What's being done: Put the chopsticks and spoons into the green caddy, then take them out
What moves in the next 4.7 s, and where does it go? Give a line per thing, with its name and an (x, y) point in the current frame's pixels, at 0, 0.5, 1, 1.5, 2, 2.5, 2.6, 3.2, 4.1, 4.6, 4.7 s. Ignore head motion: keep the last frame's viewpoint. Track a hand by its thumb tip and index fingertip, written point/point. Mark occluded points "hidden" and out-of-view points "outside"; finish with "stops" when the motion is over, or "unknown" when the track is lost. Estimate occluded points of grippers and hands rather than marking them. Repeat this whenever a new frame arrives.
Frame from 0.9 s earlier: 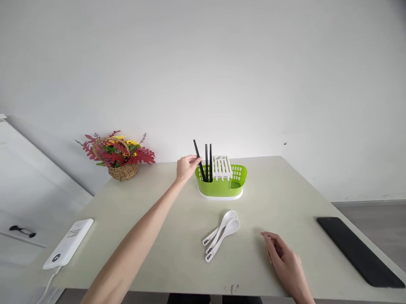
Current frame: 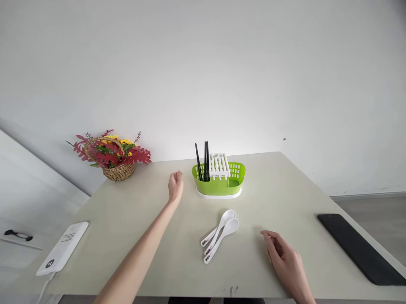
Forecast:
white soup spoon: (223, 236) (223, 236) (225, 231) (230, 236) (243, 245) (210, 240) (207, 223) (195, 166) (197, 173) stops
left hand: (180, 167)/(184, 170) (213, 220)/(211, 224) (226, 239)/(226, 232) (228, 241)/(226, 243) (238, 250)/(234, 258) (197, 233)/(200, 246) (179, 223)/(183, 229) (163, 211)/(157, 203) (161, 211)/(158, 203) (162, 214)/(161, 204) (162, 215)/(161, 205)
right hand: (265, 237)/(261, 235) (264, 238)/(261, 235) (264, 238)/(261, 235) (264, 238)/(262, 236) (263, 241)/(257, 237) (205, 249)/(203, 230) (196, 226)/(200, 207) (184, 170)/(193, 165) (188, 170)/(194, 165) (233, 215)/(229, 214) (239, 218)/(229, 213)

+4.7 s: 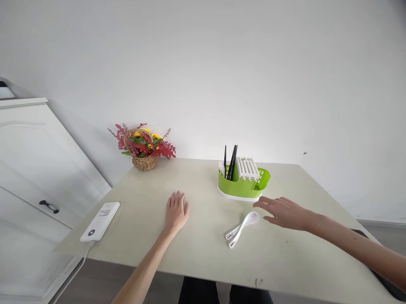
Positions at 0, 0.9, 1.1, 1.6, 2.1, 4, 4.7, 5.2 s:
white soup spoon: (242, 227) (240, 228) (241, 224) (234, 206) (237, 182) (224, 177) (220, 173) (219, 170)
left hand: (186, 203)/(185, 195) (187, 207)/(185, 198) (186, 208)/(185, 199) (185, 217)/(184, 207) stops
right hand: (266, 214)/(254, 209) (260, 220)/(246, 216) (258, 217)/(248, 213) (256, 207)/(250, 197) (252, 186)/(251, 180) (219, 181)/(219, 173) (219, 177)/(222, 173) (258, 218)/(244, 209)

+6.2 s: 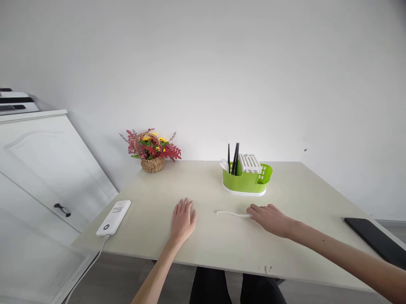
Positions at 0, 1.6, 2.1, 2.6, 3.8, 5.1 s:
green utensil caddy: (246, 178) (246, 178) (246, 178) (244, 179) (282, 170) (282, 170)
white soup spoon: (239, 215) hidden hidden (281, 165) stops
left hand: (194, 212)/(193, 203) (194, 212)/(194, 203) (194, 212)/(194, 203) (194, 212)/(193, 203) (196, 217)/(195, 205) (200, 230)/(199, 213)

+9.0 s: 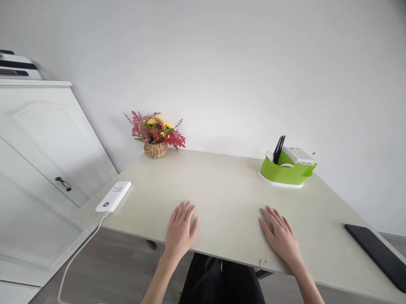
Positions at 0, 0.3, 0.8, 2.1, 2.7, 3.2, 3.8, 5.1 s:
green utensil caddy: (286, 171) (286, 171) (286, 171) hidden (264, 176) (249, 184) (225, 197) (226, 196)

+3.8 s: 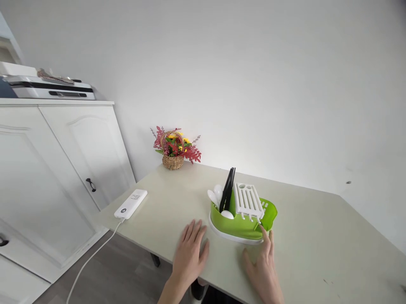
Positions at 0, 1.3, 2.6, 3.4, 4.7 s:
bunch of black chopsticks: (228, 189) (228, 189) (229, 189) (217, 172) (176, 207)
left hand: (206, 242)/(208, 227) (207, 243)/(209, 227) (242, 176)/(241, 177) (213, 144)/(220, 145) (192, 190)/(191, 193)
right hand: (247, 247)/(261, 227) (268, 256)/(266, 254) (266, 255)/(261, 254) (264, 257)/(260, 256) (262, 261)/(261, 258)

